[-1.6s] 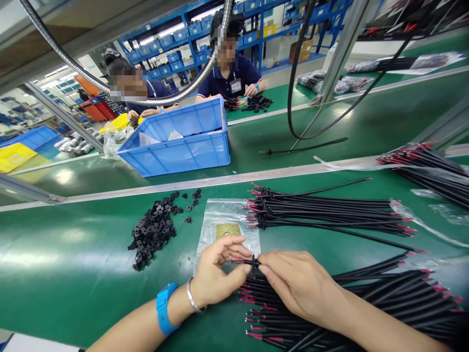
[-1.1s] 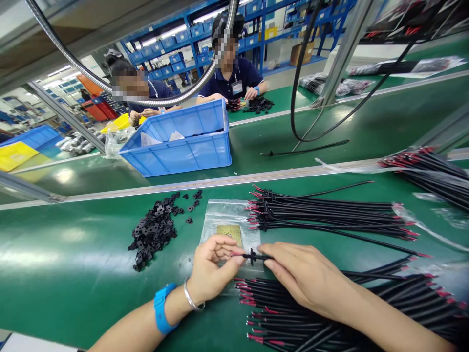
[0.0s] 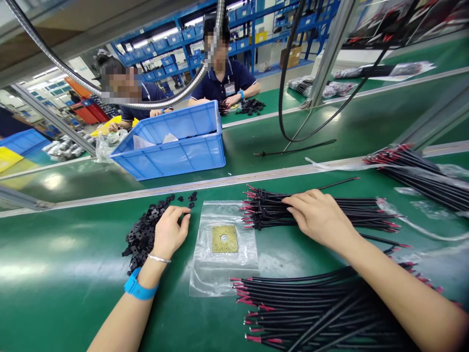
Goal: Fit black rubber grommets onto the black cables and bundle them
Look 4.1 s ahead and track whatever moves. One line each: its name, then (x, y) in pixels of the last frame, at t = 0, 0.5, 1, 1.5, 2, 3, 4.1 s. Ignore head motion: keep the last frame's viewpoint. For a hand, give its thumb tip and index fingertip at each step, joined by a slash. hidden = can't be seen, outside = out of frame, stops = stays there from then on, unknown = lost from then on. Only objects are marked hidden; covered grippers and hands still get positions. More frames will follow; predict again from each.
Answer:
black cable with red wire ends: hidden hidden hidden hidden hidden (311, 272) (326, 277)
black rubber grommet: hidden (208, 224) (220, 236) (218, 234) (220, 234) hidden (238, 253)
left hand: (187, 215)/(189, 212) (207, 228)/(210, 220) (218, 236)/(221, 232) (217, 235)/(220, 231) (220, 236)/(222, 230) (232, 248)/(234, 251) (234, 252)/(229, 257)
right hand: (290, 206)/(282, 202) (271, 202)/(266, 202) (272, 204)/(268, 208) (268, 205)/(264, 207) (279, 249)/(278, 248) (268, 257)/(270, 259) (265, 264)/(259, 267)

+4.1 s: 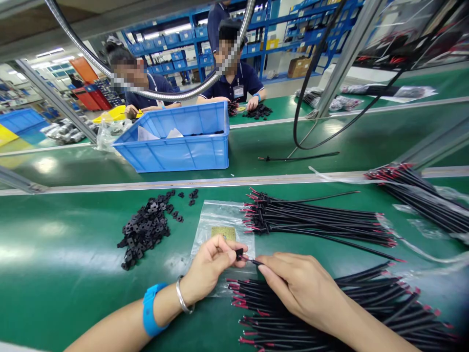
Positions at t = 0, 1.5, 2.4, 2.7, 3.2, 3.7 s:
black cable with red wire ends: (326, 286) (316, 285) (323, 220) (320, 220) hidden hidden
black rubber grommet: (239, 254) (251, 269) (266, 217) (264, 216) hidden hidden
left hand: (236, 252)/(229, 257) (248, 277)/(248, 255) (178, 213)/(177, 207) (179, 217)/(179, 215) (218, 231)/(216, 226) (230, 245)/(237, 241)
right hand: (266, 267)/(259, 270) (263, 272)/(258, 276) (280, 219)/(274, 218) (276, 218)/(271, 215) (276, 307)/(274, 297) (284, 252)/(285, 256)

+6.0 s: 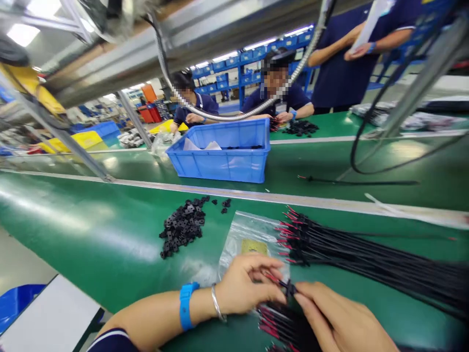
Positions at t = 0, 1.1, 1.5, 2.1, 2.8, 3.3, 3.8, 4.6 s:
black cable with red wire ends: (359, 328) (410, 290) (387, 252) hidden hidden hidden hidden hidden
black rubber grommet: (289, 289) (304, 253) (313, 231) hidden hidden hidden hidden hidden
black cable with red wire ends: hidden hidden hidden hidden (374, 350) (392, 313) (372, 314) (372, 313)
black rubber grommet: hidden hidden hidden hidden (238, 228) (256, 241) (259, 246) (265, 255)
left hand: (292, 306)/(286, 270) (262, 255)/(260, 237) (205, 211)/(205, 211) (203, 212)/(204, 212) (240, 227)/(239, 223) (255, 242)/(252, 244) (263, 262)/(265, 265) (266, 257)/(257, 256)

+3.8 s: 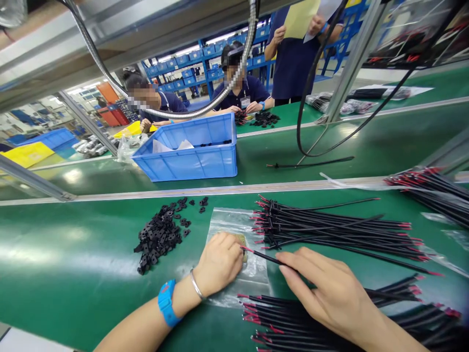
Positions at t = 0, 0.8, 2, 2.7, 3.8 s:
black cable with red wire ends: (326, 282) (326, 280) (325, 297) (333, 300) (342, 235)
black rubber grommet: (234, 242) (239, 250) (262, 277) (262, 273) (280, 227)
left hand: (241, 255)/(242, 258) (239, 252)/(232, 252) (271, 301)/(264, 265) (258, 277)/(252, 256) (232, 246)/(232, 235)
right hand: (288, 268)/(277, 260) (287, 266)/(277, 260) (278, 281)/(267, 282) (273, 279)/(266, 281) (300, 231)/(289, 224)

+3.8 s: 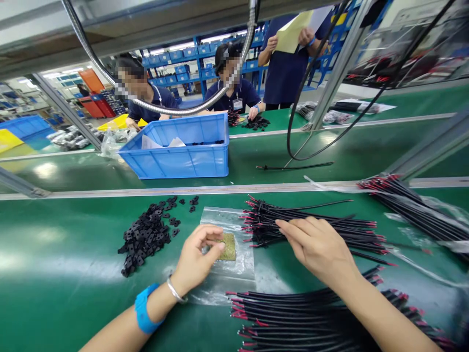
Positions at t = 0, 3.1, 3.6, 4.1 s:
folded yellow and white paper: (162, 145) hidden hidden (57, 209)

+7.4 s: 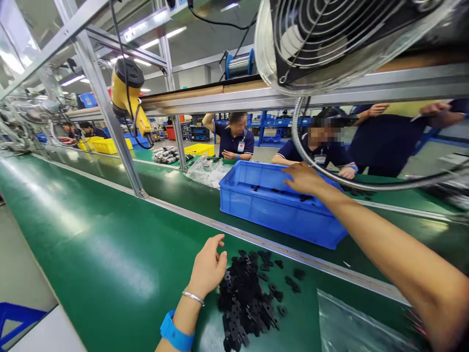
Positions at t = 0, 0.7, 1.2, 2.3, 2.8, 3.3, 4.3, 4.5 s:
left hand: (224, 253)/(226, 237) (277, 299)/(271, 287) (305, 294)/(301, 288) outside outside outside outside outside

